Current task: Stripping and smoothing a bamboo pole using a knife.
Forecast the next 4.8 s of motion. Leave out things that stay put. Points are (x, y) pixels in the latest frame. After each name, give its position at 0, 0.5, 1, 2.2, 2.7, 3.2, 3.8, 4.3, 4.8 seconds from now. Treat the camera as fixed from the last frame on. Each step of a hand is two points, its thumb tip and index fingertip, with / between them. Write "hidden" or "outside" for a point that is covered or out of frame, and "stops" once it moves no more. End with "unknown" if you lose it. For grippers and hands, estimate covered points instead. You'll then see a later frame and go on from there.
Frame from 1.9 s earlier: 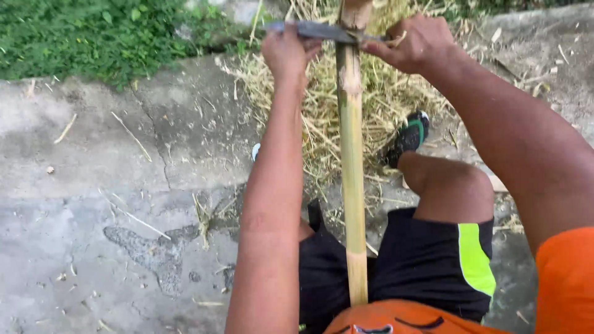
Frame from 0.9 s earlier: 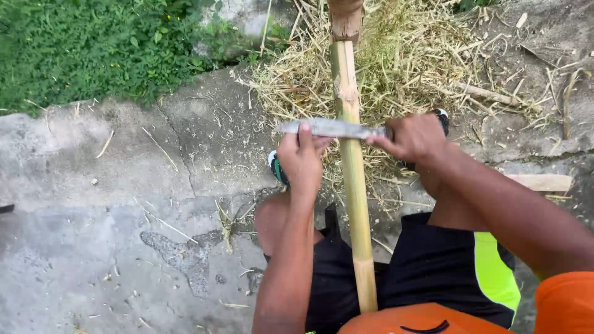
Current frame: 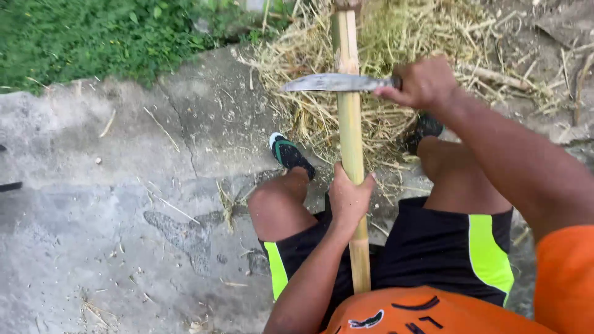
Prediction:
long steel knife with dark handle: (347, 83) (351, 66) (355, 81) (336, 122) (357, 75) (368, 54) (353, 102) (351, 127) (349, 71)
shaved bamboo pole: (352, 150) (350, 150) (348, 147) (335, 172) (337, 168) (334, 159) (329, 166) stops
left hand: (375, 173)/(349, 165) (370, 174)/(347, 164) (365, 171)/(347, 163) (362, 158)/(341, 164) (370, 158)/(345, 158) (372, 157)/(346, 153) (306, 100)/(325, 102) (302, 122)/(319, 122) (299, 81)/(316, 80)
right hand: (376, 97)/(408, 91) (377, 88)/(411, 81) (379, 98)/(408, 88) (362, 130)/(400, 112) (378, 95)/(431, 103) (396, 82)/(438, 88) (386, 117)/(435, 120) (384, 135)/(427, 135) (382, 87)/(430, 89)

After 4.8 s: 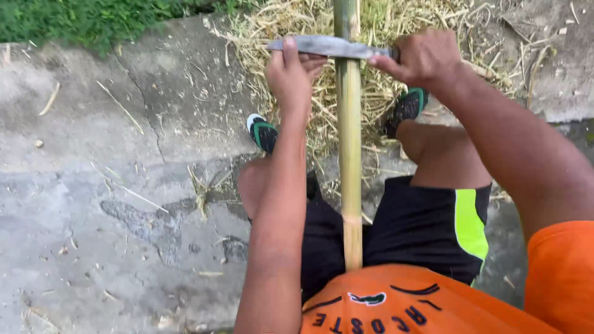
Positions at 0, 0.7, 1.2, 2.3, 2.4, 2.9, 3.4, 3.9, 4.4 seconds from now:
long steel knife with dark handle: (340, 48) (343, 107) (342, 107) (355, 62) (359, 77) (352, 73) outside (380, 15) (346, 82)
shaved bamboo pole: (349, 126) (349, 126) (349, 134) (348, 132) (349, 135) (349, 136) (346, 145) (351, 155) (350, 146)
left hand: (290, 55)/(307, 56) (322, 127)/(315, 118) (364, 155)/(351, 148) (363, 153)/(356, 149) (363, 153)/(356, 148) (367, 152)/(357, 147) (366, 153)/(355, 144) (365, 163)/(355, 155) (367, 163)/(350, 152)
right hand: (371, 67)/(415, 70) (376, 116)/(415, 113) (376, 91)/(408, 93) (391, 67)/(420, 74) (389, 93)/(420, 85) (391, 48)/(436, 51) (413, 11)/(454, 22) (401, 44)/(430, 58) (387, 73)/(433, 82)

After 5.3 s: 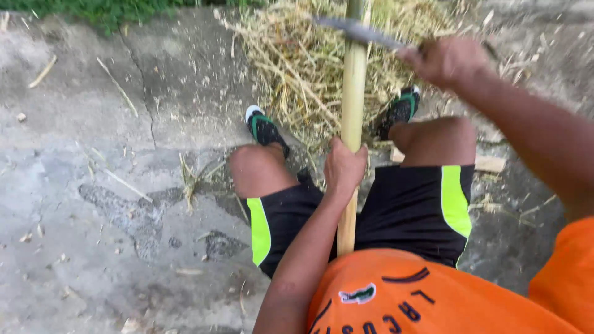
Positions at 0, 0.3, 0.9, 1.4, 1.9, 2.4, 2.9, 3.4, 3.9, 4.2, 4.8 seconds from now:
long steel knife with dark handle: (369, 34) (368, 33) (374, 49) (363, 41) (349, 125) (375, 24) (353, 130) (367, 29) (350, 112) (359, 46) (344, 28)
left hand: (364, 146)/(343, 142) (362, 148)/(341, 142) (364, 148)/(351, 144) (363, 148)/(350, 139) (363, 144)/(359, 150) (366, 141)/(361, 146) (365, 151)/(350, 149) (362, 148)/(347, 145) (363, 152)/(356, 154) (360, 132)/(332, 132) (291, 18)/(308, 23)
right hand: (405, 60)/(435, 63) (395, 56)/(427, 68) (391, 66)/(417, 74) (390, 62)/(419, 78) (379, 110)/(407, 108) (402, 60)/(432, 67) (379, 126)/(421, 121) (397, 50)/(433, 58) (380, 119)/(410, 105) (385, 63)/(417, 82) (370, 59)/(405, 72)

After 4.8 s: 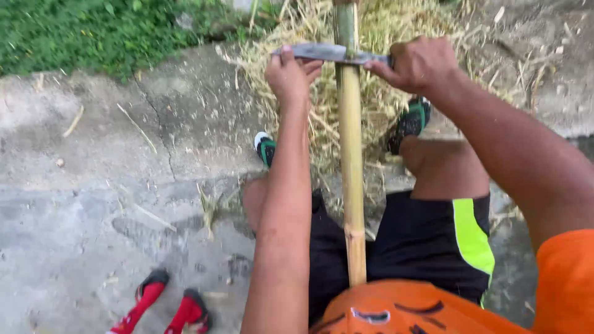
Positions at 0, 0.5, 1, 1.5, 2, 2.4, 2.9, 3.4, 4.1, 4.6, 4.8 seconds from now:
long steel knife with dark handle: (338, 54) (338, 84) (344, 80) (326, 10) (337, 16) (345, 104) (350, 102) (343, 75) (340, 89) (324, 38) (335, 69)
left hand: (284, 54)/(302, 54) (286, 73)/(301, 73) (293, 69)/(307, 76) outside/(287, 2) (358, 120)/(349, 117) (288, 89)/(301, 94) (294, 104)/(303, 99) (286, 71)/(298, 72) (292, 63)/(302, 67) (278, 23)/(289, 29) (287, 57)/(296, 59)
right hand: (369, 80)/(409, 87) (367, 91)/(406, 98) (373, 97)/(404, 99) (350, 33)/(380, 44) (361, 46)/(389, 51) (375, 122)/(409, 131) (382, 110)/(426, 116) (376, 92)/(416, 99) (370, 101)/(396, 106) (361, 55)/(387, 62) (367, 84)/(396, 92)

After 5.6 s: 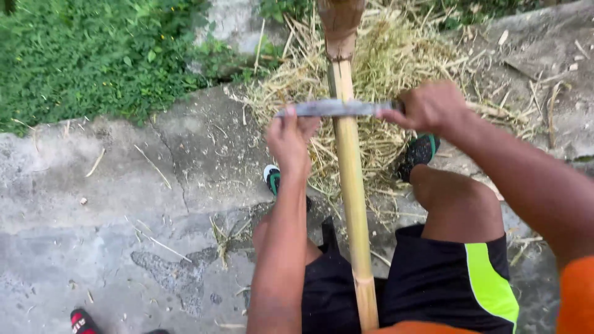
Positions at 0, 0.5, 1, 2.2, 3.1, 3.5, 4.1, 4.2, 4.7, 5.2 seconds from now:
long steel knife with dark handle: (345, 109) (325, 51) (352, 64) (363, 35) (362, 72) (362, 110) (360, 91) (369, 69) (365, 85) (353, 102)
shaved bamboo pole: (353, 193) (353, 196) (354, 197) (352, 188) (352, 182) (357, 188) (357, 187) (355, 186) (355, 187) (355, 180)
left hand: (289, 106)/(300, 105) (363, 146)/(323, 126) (364, 156)/(354, 154) (374, 175)/(367, 176) (370, 178)/(347, 174) (372, 179)/(349, 174) (373, 185)/(365, 180) (374, 186)/(367, 182) (372, 186)/(365, 179) (373, 179)/(365, 177)
right hand: (381, 121)/(416, 124) (357, 74)/(390, 85) (382, 80)/(424, 93) (392, 66)/(430, 77) (393, 94)/(443, 99) (392, 110)/(437, 110) (397, 97)/(446, 99) (395, 106)/(426, 101) (394, 103)/(432, 99) (378, 117)/(417, 128)

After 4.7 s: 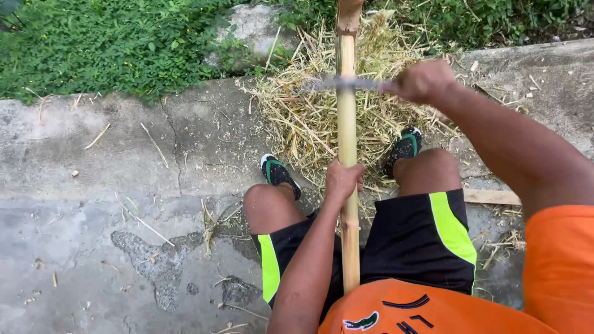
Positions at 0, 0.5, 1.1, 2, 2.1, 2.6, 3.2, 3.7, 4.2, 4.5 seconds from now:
long steel knife with dark handle: (356, 83) (347, 95) (353, 77) (367, 52) (358, 69) (365, 130) (358, 112) (346, 65) (353, 94) (358, 137)
left hand: (361, 168)/(355, 165) (362, 164)/(354, 166) (363, 168)/(356, 169) (335, 118)/(330, 130) (321, 86)/(323, 101) (324, 110)/(334, 121) (317, 89)/(330, 99) (309, 43)/(319, 55) (314, 67)/(325, 82) (324, 115)/(334, 126)
right hand: (380, 98)/(409, 99) (368, 106)/(399, 121) (377, 92)/(410, 106) (386, 75)/(410, 90) (379, 90)/(406, 108) (388, 149)/(414, 154) (383, 125)/(408, 138) (371, 82)/(394, 97) (374, 111)/(389, 125) (381, 154)/(400, 168)

